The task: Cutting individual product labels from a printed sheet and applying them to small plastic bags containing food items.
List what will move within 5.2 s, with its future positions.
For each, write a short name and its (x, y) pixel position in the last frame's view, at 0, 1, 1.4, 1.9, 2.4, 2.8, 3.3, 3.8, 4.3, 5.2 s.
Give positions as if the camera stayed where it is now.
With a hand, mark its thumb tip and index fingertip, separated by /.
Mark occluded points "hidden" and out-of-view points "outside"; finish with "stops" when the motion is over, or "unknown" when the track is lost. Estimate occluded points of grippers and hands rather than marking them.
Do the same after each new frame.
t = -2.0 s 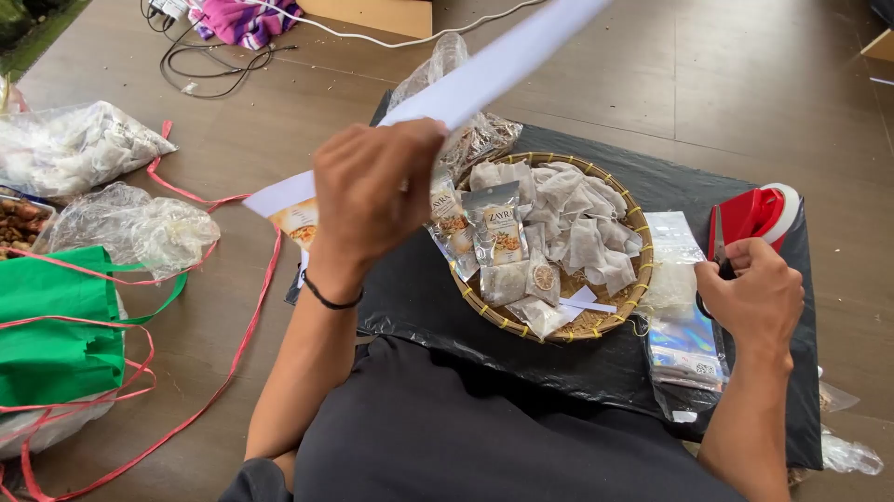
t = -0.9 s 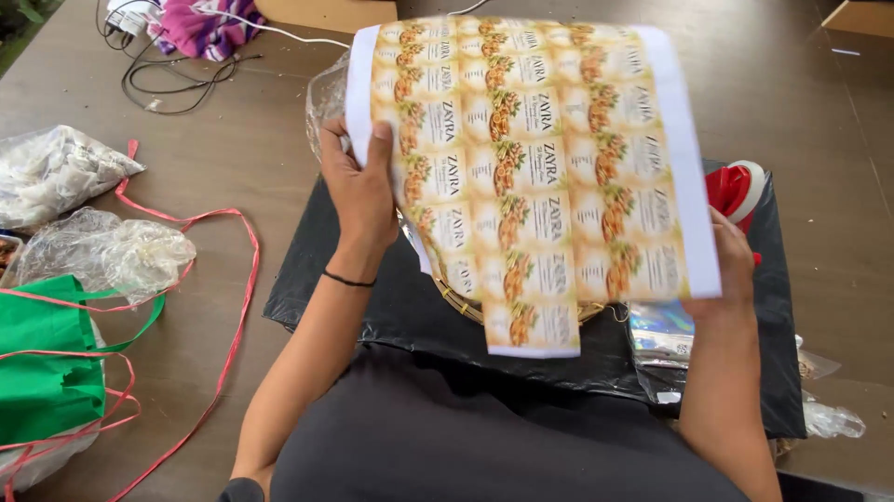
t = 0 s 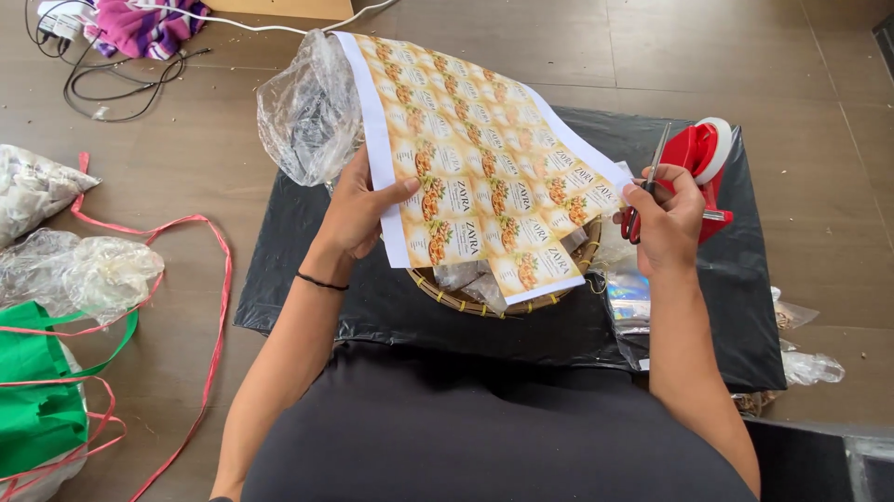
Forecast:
printed label sheet: (468, 160) (417, 119) (376, 176) (369, 212) (350, 222) (358, 228) (356, 230) (356, 231) (355, 226) (350, 221)
black-handled scissors: (645, 192) (587, 210) (572, 220) (549, 171) (547, 185) (564, 220) (539, 266) (543, 267) (544, 259) (532, 253)
left hand: (424, 176)/(407, 134) (423, 224)/(425, 221) (418, 271)/(401, 282) (498, 178)/(511, 141) (478, 165)/(482, 161) (480, 175)/(488, 167) (479, 171)/(484, 161) (479, 170)/(484, 161) (477, 169)/(483, 158) (470, 151)/(472, 144)
right hand: (625, 186)/(644, 171) (562, 209)/(579, 198) (555, 235)/(561, 212) (548, 194)/(547, 167) (532, 193)/(544, 173) (576, 251)/(557, 191) (538, 286)/(527, 260) (539, 286)/(530, 265) (542, 284)/(539, 265) (532, 277)/(533, 261)

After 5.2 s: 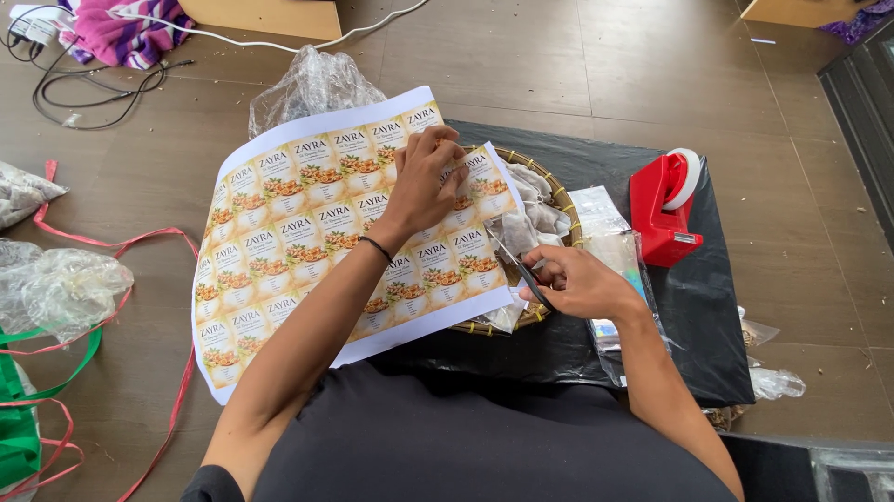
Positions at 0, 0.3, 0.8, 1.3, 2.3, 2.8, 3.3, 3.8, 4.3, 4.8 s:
printed label sheet: (342, 234) (346, 233) (346, 232) (346, 223) (357, 214) (360, 224) (360, 227) stops
black-handled scissors: (521, 269) (509, 260) (504, 260) (503, 251) (518, 241) (519, 241) (522, 244) (523, 250) stops
left hand: (462, 170)/(464, 163) (468, 171)/(472, 164) (466, 176)/(472, 150) (485, 331)/(472, 242) (473, 314)/(483, 281) (483, 313)/(479, 297) (482, 299)/(468, 296) stops
right hand: (521, 292)/(522, 277) (511, 284)/(508, 265) (497, 277)/(496, 259) (497, 269)/(493, 251) (505, 254)/(502, 239) (512, 253)/(505, 239) (515, 262)/(510, 242) stops

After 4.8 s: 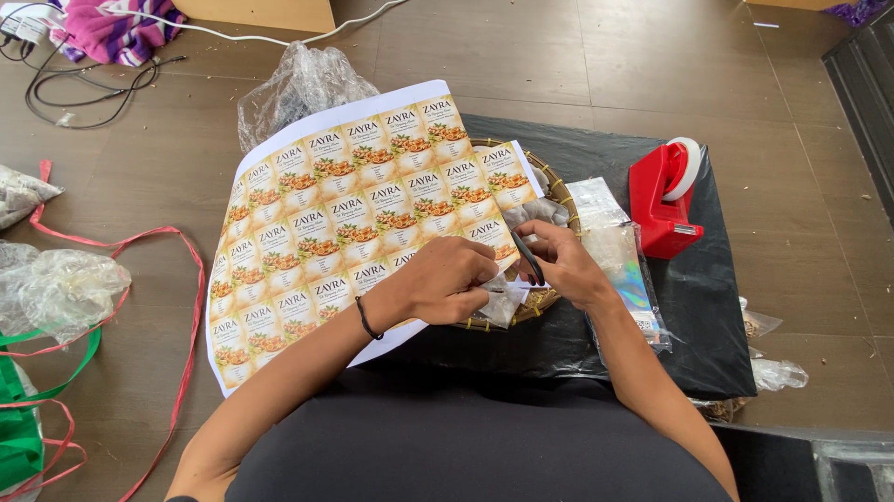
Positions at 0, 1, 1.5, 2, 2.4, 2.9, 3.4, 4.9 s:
left hand: (479, 295)/(460, 296) (478, 296)/(462, 299) (478, 296)/(462, 299) (478, 299)/(463, 301) (482, 304)/(463, 305) (482, 306)/(461, 303) (482, 307)/(461, 305) (484, 319)/(464, 314)

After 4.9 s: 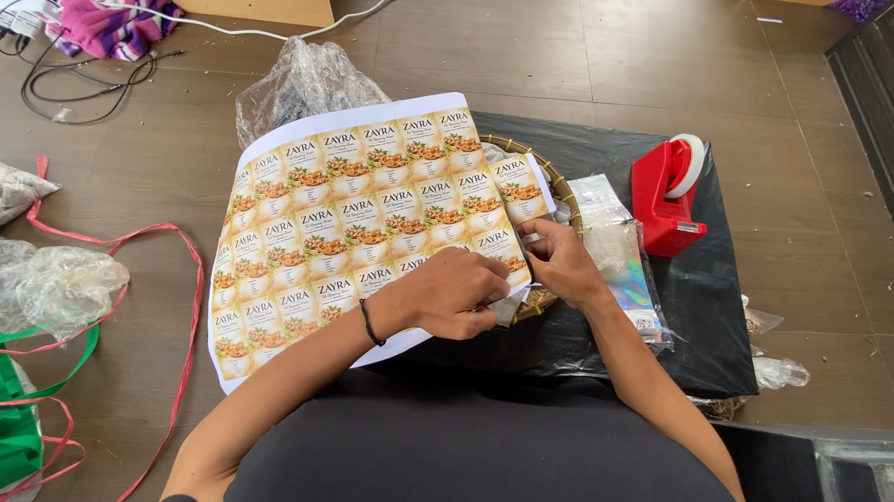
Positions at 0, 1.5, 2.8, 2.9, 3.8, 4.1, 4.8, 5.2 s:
black-handled scissors: (521, 244) (520, 238) (521, 235) (521, 235) (523, 231) (522, 231) (524, 234) (541, 233)
left hand: (486, 317)/(466, 312) (486, 323)/(467, 316) stops
right hand: (507, 249)/(503, 234) (501, 240)/(504, 229) (497, 234)/(507, 249) (495, 233)/(507, 254) (498, 230)/(528, 267) (506, 231)/(522, 266) (510, 242)/(509, 224) (531, 240)/(530, 240)

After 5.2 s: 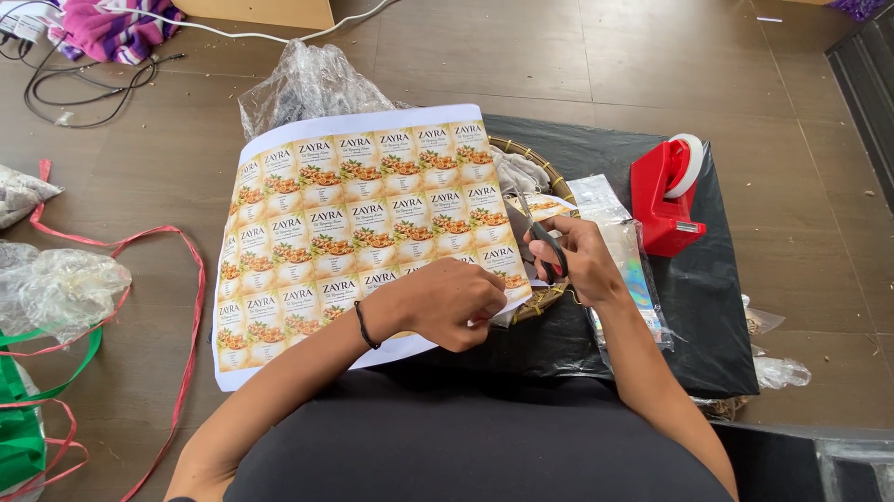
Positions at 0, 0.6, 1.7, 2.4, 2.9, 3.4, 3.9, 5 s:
printed label sheet: (366, 236) (371, 236) (337, 238) (233, 180) (41, 157) (95, 222) (114, 201) (130, 310)
black-handled scissors: (538, 234) (530, 246) (524, 239) (527, 242) (526, 245) (520, 246) stops
left hand: (482, 331)/(466, 324) (319, 189)/(287, 180) (200, 234)/(163, 236) (87, 220)/outside (36, 246)/outside (97, 247)/(72, 242) (119, 277)/(106, 262) (111, 359)/(67, 359)
right hand: (528, 242)/(527, 241) (522, 265)/(515, 241) (519, 264)/(515, 239) (520, 262)/(517, 238) (518, 264)/(516, 239) (511, 267)/(506, 237) (513, 273)/(507, 242) (515, 274)/(512, 241)

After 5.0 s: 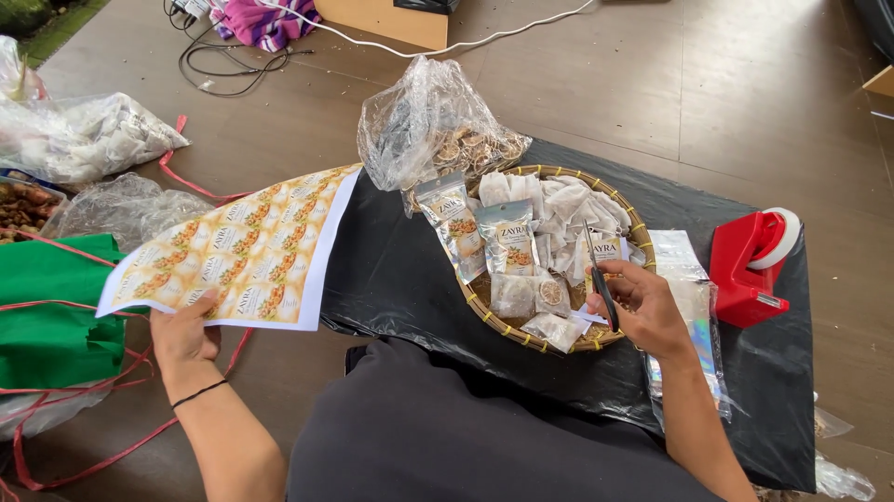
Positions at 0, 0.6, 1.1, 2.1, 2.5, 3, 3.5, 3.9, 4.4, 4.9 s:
printed label sheet: (237, 251) (276, 225) (314, 224) (370, 238) (361, 242) (366, 248) (410, 236) stops
black-handled scissors: (598, 279) (599, 282) (597, 279) (600, 282) (604, 280) (601, 278) (636, 257) (659, 249) (638, 262) (648, 243)
left hand: (214, 289)/(180, 279) (248, 297)/(206, 274) (304, 278)/(265, 251) (347, 274)/(354, 276) (438, 247)/(418, 215) (444, 253)/(431, 220) (448, 201)/(423, 198) (593, 242)/(595, 225) (592, 286)/(593, 239) (609, 258)/(582, 223)
right hand: (589, 301)/(591, 270) (588, 304)/(587, 274) (587, 302)/(589, 274) (591, 302)/(588, 276) (596, 301)/(594, 274) (593, 299)/(589, 272) (616, 273)/(626, 247) (637, 261)/(659, 245) (635, 283)/(644, 256) (613, 260)/(642, 233)

